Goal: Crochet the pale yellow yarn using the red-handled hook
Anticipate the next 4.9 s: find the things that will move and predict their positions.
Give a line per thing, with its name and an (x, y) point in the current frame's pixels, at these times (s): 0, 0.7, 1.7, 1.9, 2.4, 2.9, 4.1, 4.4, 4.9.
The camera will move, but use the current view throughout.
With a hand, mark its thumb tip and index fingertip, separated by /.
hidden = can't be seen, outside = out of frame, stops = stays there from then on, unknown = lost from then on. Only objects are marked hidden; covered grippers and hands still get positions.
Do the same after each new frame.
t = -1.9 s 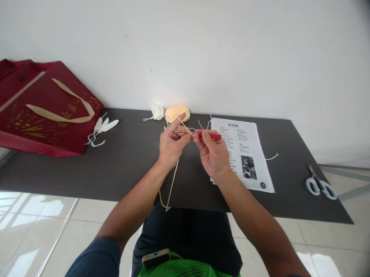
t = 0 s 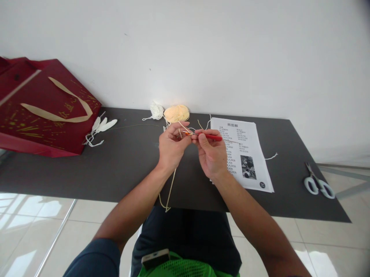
red-handled crochet hook: (211, 137) (212, 136) (209, 136) (209, 136) (213, 136) (221, 135) (210, 154) (208, 155) (204, 155)
left hand: (194, 137)/(188, 124) (194, 138)/(191, 126) (195, 137)/(187, 124) (192, 137)/(184, 122) (193, 139)/(185, 122) (192, 137)/(184, 120) (186, 133)/(177, 125) stops
right hand: (200, 134)/(204, 134) (201, 133)/(205, 133) (199, 134)/(203, 134) (198, 135)/(201, 134) (201, 136)/(206, 135) (206, 135)/(213, 134) (196, 148)/(197, 146) (195, 149)/(195, 146) (191, 147)/(190, 144)

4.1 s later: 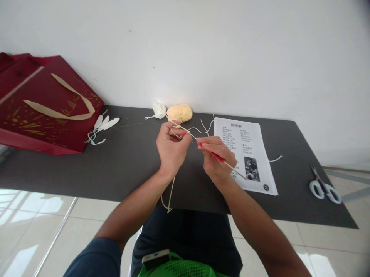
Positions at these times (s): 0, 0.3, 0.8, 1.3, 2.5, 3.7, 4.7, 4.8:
red-handled crochet hook: (215, 155) (213, 157) (208, 156) (209, 152) (231, 132) (228, 134) (218, 136) (218, 136)
pale yellow yarn strand with stitches: (187, 132) (188, 132) (188, 130) (189, 131) (195, 141) (193, 150) (190, 137) (191, 137)
left hand: (190, 133)/(180, 125) (189, 133)/(180, 125) (192, 133)/(183, 124) (192, 131)/(186, 123) (198, 145)/(199, 124) (193, 151)/(205, 136) (194, 138)/(192, 133) (194, 137)/(193, 133)
right hand: (200, 149)/(202, 147) (199, 149)/(200, 146) (195, 148)/(195, 145) (195, 147)/(198, 144) (216, 134)/(218, 134) (218, 139)/(218, 139) (208, 130)/(207, 134) (208, 130)/(207, 134)

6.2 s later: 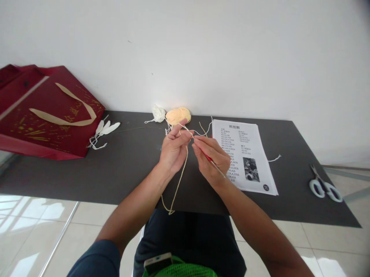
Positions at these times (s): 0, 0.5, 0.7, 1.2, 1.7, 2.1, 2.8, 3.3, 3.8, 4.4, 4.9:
red-handled crochet hook: (207, 156) (216, 139) (219, 137) (226, 137) (226, 137) (224, 137) (216, 136) (212, 137) (212, 137) (214, 136) (223, 136)
pale yellow yarn strand with stitches: (190, 134) (190, 136) (189, 136) (190, 137) (192, 145) (192, 152) (192, 142) (191, 137) stops
left hand: (192, 133)/(187, 121) (194, 136)/(189, 121) (193, 136)/(188, 121) (194, 138)/(190, 122) (195, 148)/(199, 133) (195, 157)/(202, 144) (198, 144)/(196, 137) (196, 140)/(192, 118) (195, 138)/(192, 124) (194, 139)/(190, 127) (193, 138)/(188, 126)
right hand: (195, 148)/(193, 141) (203, 139)/(207, 136) (207, 136)/(211, 134) (209, 137)/(214, 136) (209, 140)/(214, 139) (210, 144)/(214, 141) (209, 135)/(209, 135) (202, 135)/(204, 136) (204, 134)/(205, 135) (205, 134)/(206, 135) (209, 136)/(214, 135)

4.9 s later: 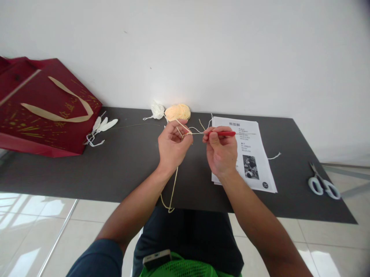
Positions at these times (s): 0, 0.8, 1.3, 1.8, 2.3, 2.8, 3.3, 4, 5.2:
red-handled crochet hook: (224, 133) (217, 151) (209, 158) (206, 156) (209, 150) (221, 137) (216, 142) (227, 131) (217, 134)
pale yellow yarn strand with stitches: (189, 133) (185, 132) (186, 131) (187, 129) (187, 129) (188, 132) (189, 136) (194, 145) (188, 134)
left hand: (193, 135)/(188, 123) (188, 134)/(182, 127) (187, 132)/(181, 126) (190, 132)/(181, 124) (190, 130)/(184, 120) (192, 133)/(188, 122) (189, 139)/(190, 125) (199, 148)/(200, 132) (192, 135)/(190, 131)
right hand: (210, 132)/(215, 132) (201, 144)/(203, 143) (195, 150)/(195, 147) (194, 149)/(193, 144) (194, 145)/(197, 141) (205, 134)/(210, 134) (202, 140)/(204, 139) (216, 132)/(219, 133) (207, 128)/(207, 132)

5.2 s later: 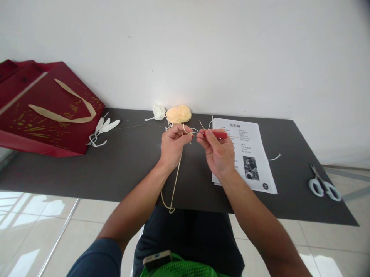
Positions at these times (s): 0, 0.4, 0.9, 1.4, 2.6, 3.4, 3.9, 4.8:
red-handled crochet hook: (217, 135) (213, 134) (214, 135) (216, 141) (209, 154) (218, 135) (224, 134) (225, 134)
pale yellow yarn strand with stitches: (189, 135) (190, 134) (189, 134) (189, 133) (191, 132) (190, 135) (189, 134) (192, 148)
left hand: (193, 136)/(190, 132) (197, 137)/(192, 129) (195, 135)/(191, 128) (193, 133)/(188, 124) (193, 133)/(188, 117) (196, 137)/(192, 120) (194, 136)/(191, 119) (192, 154)/(202, 141)
right hand: (207, 130)/(207, 133) (206, 130)/(206, 133) (206, 130)/(206, 133) (204, 137)/(206, 135) (197, 145)/(196, 137) (208, 133)/(209, 132) (212, 132)/(215, 131) (214, 139)/(216, 137)

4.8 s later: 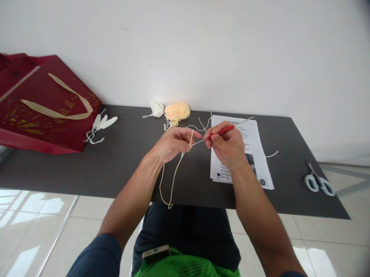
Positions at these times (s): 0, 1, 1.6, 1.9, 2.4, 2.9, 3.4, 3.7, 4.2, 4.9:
red-handled crochet hook: (224, 130) (211, 131) (209, 134) (211, 131) (220, 130) (222, 132) (222, 136) (218, 137) (212, 148) (213, 138)
pale yellow yarn strand with stitches: (190, 145) (190, 131) (188, 130) (187, 129) (188, 129) (187, 130) (187, 129) stops
left hand: (190, 150)/(200, 137) (194, 133)/(191, 114) (191, 131)/(187, 118) (191, 131)/(188, 120) (190, 131)/(188, 119) (190, 131)/(186, 120) (189, 131)/(185, 121) (188, 131)/(183, 121) stops
right hand: (212, 135)/(214, 133) (203, 129)/(204, 129) (200, 130)/(199, 128) (203, 128)/(203, 129) (209, 128)/(212, 129) (209, 130)/(212, 131) (206, 132)/(211, 132) (204, 134)/(209, 134) (197, 143)/(198, 140) (200, 135)/(203, 133)

